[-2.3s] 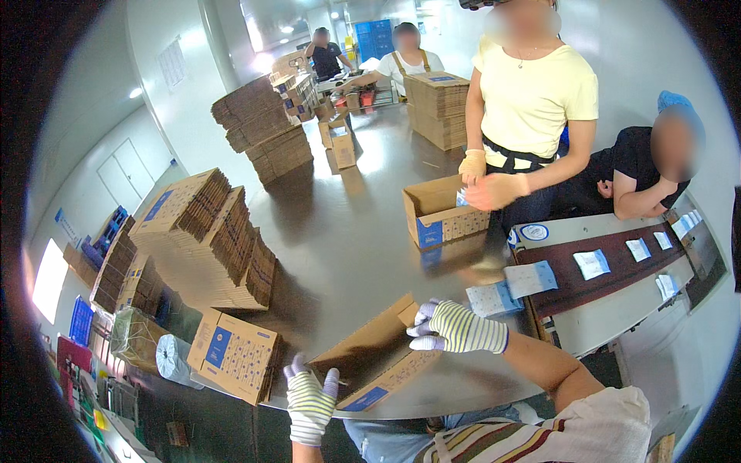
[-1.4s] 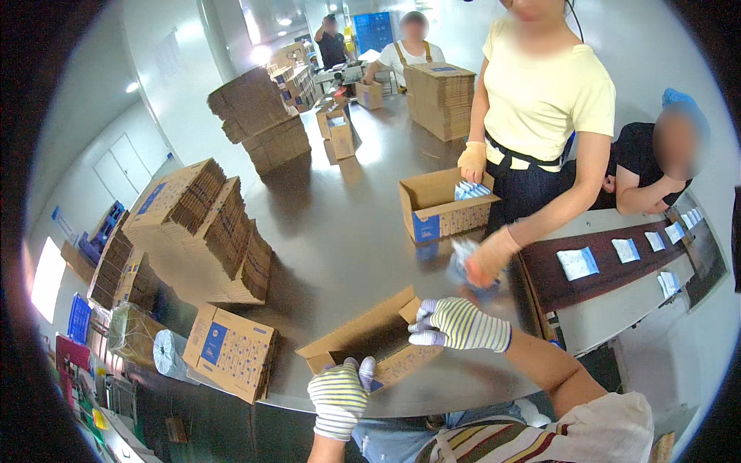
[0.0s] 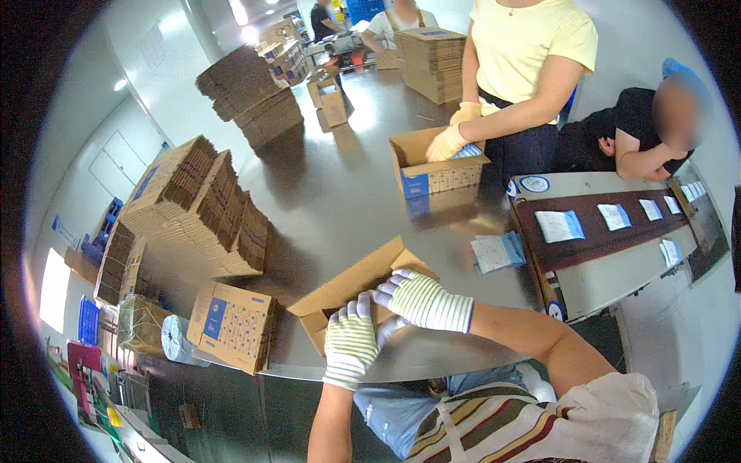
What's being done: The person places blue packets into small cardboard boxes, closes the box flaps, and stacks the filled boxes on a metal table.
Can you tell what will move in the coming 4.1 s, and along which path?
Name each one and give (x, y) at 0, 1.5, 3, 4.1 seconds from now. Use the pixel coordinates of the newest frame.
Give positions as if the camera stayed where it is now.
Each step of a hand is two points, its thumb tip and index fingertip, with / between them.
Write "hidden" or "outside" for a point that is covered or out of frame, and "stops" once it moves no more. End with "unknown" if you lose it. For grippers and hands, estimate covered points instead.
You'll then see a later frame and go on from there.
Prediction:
small cardboard box with blue label: (361, 295) (354, 301) (345, 299) (349, 297)
left hand: (387, 322)/(364, 296) (376, 367)/(368, 330) (383, 359)/(366, 322) (379, 357)/(366, 322)
right hand: (396, 322)/(375, 292) (363, 304)/(363, 286) (398, 365)/(393, 325) (491, 286)/(487, 265)

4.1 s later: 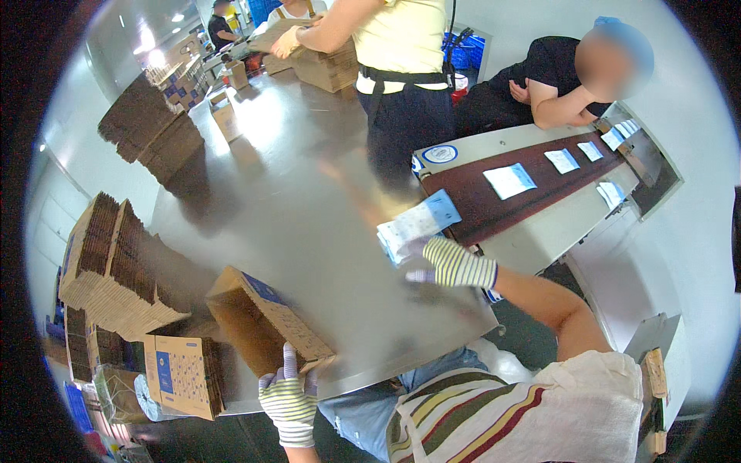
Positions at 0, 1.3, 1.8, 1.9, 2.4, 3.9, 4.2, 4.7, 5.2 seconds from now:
small cardboard box with blue label: (266, 322) (255, 314) (255, 321) (255, 321) (255, 321) (263, 322) (251, 333) (257, 337) (257, 337)
bunch of blue and white packets: (408, 235) (277, 305) (275, 343) (283, 356) hidden (307, 342) (306, 342) (312, 339) (299, 366)
bunch of blue and white packets: hidden hidden hidden hidden (412, 240) (415, 237) (383, 288) (257, 314) (287, 334)
left hand: (313, 376)/(287, 345) (322, 363)/(304, 352) (273, 332)/(258, 320) (260, 310)/(258, 299) (281, 348)/(277, 343) (307, 334)/(297, 335) (309, 335)/(298, 338) (314, 329)/(303, 332) (275, 300)/(274, 301)
right hand: (411, 276)/(403, 254) (296, 313)/(273, 286) (307, 341)/(286, 314) (316, 346)/(288, 321) (295, 374)/(302, 367) (415, 233)/(407, 217) (388, 294)/(366, 255) (268, 326)/(249, 304) (306, 381)/(285, 352)

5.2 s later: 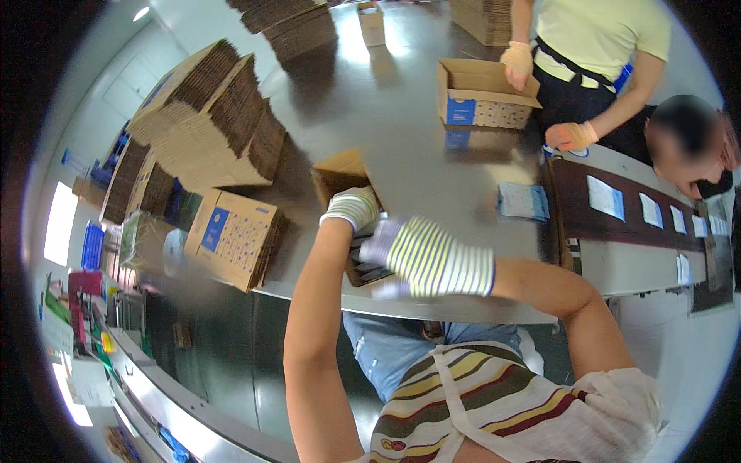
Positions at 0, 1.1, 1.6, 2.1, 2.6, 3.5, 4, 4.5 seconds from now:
small cardboard box with blue label: (352, 208) (352, 208) (352, 208) (352, 208) (352, 208) (366, 224) (360, 78) (366, 10)
bunch of blue and white packets: (365, 240) (371, 259) (373, 260) (386, 253) (393, 250) hidden hidden hidden
bunch of blue and white packets: (522, 201) (518, 202) (477, 258) (484, 238) (332, 166) (356, 197) (356, 60) hidden
left hand: (372, 202)/(368, 203) (378, 240)/(366, 223) (378, 238)/(366, 224) (385, 234)/(374, 224) (394, 223)/(384, 211) (393, 243)/(389, 232) (285, 254)/(274, 222) (259, 235)/(259, 210)
right hand: (381, 289)/(374, 252) (536, 188)/(525, 167) (488, 264)/(485, 242) (488, 261)/(477, 224) (336, 190)/(320, 150) (402, 306)/(394, 276) (367, 147)/(363, 107) (409, 296)/(398, 268)

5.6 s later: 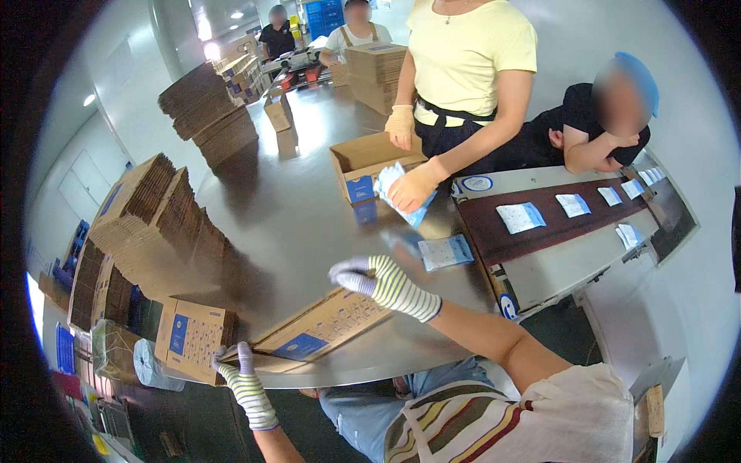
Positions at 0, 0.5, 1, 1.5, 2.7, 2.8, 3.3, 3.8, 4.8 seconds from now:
small cardboard box with blue label: (318, 328) (308, 329) (304, 313) (273, 288) (283, 304) (282, 303) (273, 305) (282, 294) (284, 296)
left hand: (241, 344)/(223, 343) (260, 350)/(238, 338) (309, 317)/(296, 321) (287, 328)/(269, 318) (333, 360)/(323, 352) (331, 359)/(324, 354) (330, 349)/(323, 344) (330, 350)/(318, 345) (323, 350)/(307, 345)
right hand: (341, 282)/(332, 276) (341, 320)/(360, 306) (331, 303)/(325, 292) (326, 292)/(332, 248) (311, 364)/(295, 332) (309, 362)/(290, 325) (304, 344)/(290, 326) (302, 343)/(291, 328) (293, 348)/(287, 335)

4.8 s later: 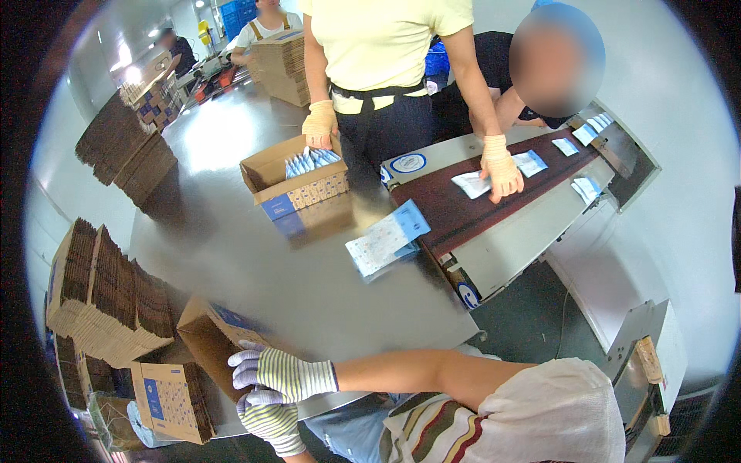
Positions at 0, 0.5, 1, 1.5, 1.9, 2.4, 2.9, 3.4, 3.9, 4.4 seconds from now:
small cardboard box with blue label: (226, 347) (227, 347) (227, 346) (227, 347) (227, 349) (234, 352) (239, 354) (245, 349) (239, 352) (245, 362)
bunch of blue and white packets: hidden hidden hidden (382, 247) (382, 247) (382, 247) (382, 247) (385, 243) (372, 315) (230, 366)
left hand: (286, 386)/(269, 386) (285, 386)/(269, 389) (279, 391)/(268, 388) (280, 391)/(266, 389) (283, 388)/(268, 389) (285, 380)/(267, 382) (285, 380)/(266, 382) (284, 377)/(267, 380) (285, 376)/(267, 378) (306, 379)/(288, 367)
right hand: (252, 400)/(243, 387) (252, 400)/(243, 387) (252, 400)/(244, 388) (252, 401)/(244, 388) (252, 400)/(243, 387) (320, 393)/(301, 371) (414, 213)/(407, 206) (425, 210)/(421, 201) (388, 310)/(366, 287) (256, 383)/(228, 349)

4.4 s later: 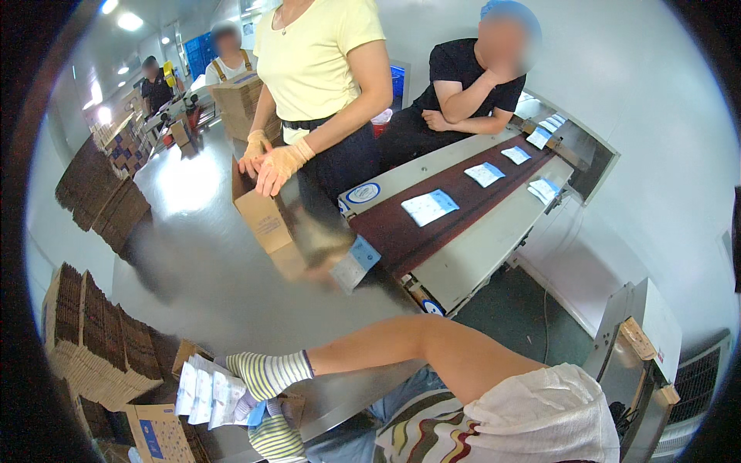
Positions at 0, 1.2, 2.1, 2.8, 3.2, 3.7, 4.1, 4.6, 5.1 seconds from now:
small cardboard box with blue label: (232, 391) (238, 393) (233, 382) (236, 377) (225, 382) (232, 385) stops
bunch of blue and white packets: (218, 395) hidden hidden (268, 393) (274, 388) (279, 383) (264, 409) stops
bunch of blue and white packets: (354, 265) (354, 265) (354, 265) (351, 285) (272, 348) (197, 387) (233, 385) (249, 388) (262, 400)
left hand: (290, 404)/(271, 393) (253, 391)/(246, 393) (261, 404)/(253, 403) (267, 390)/(256, 392) (272, 386)/(262, 390) (272, 382)/(267, 375) (217, 354)/(216, 360) (240, 374)/(237, 380) (251, 390)/(241, 385)
right hand: (244, 409)/(215, 379) (293, 440)/(276, 433) (307, 397)/(292, 385) (363, 284)/(353, 269) (308, 358)/(287, 330) (233, 383)/(219, 364) (244, 385)/(210, 347) (270, 421)/(267, 415) (360, 243)/(358, 230)

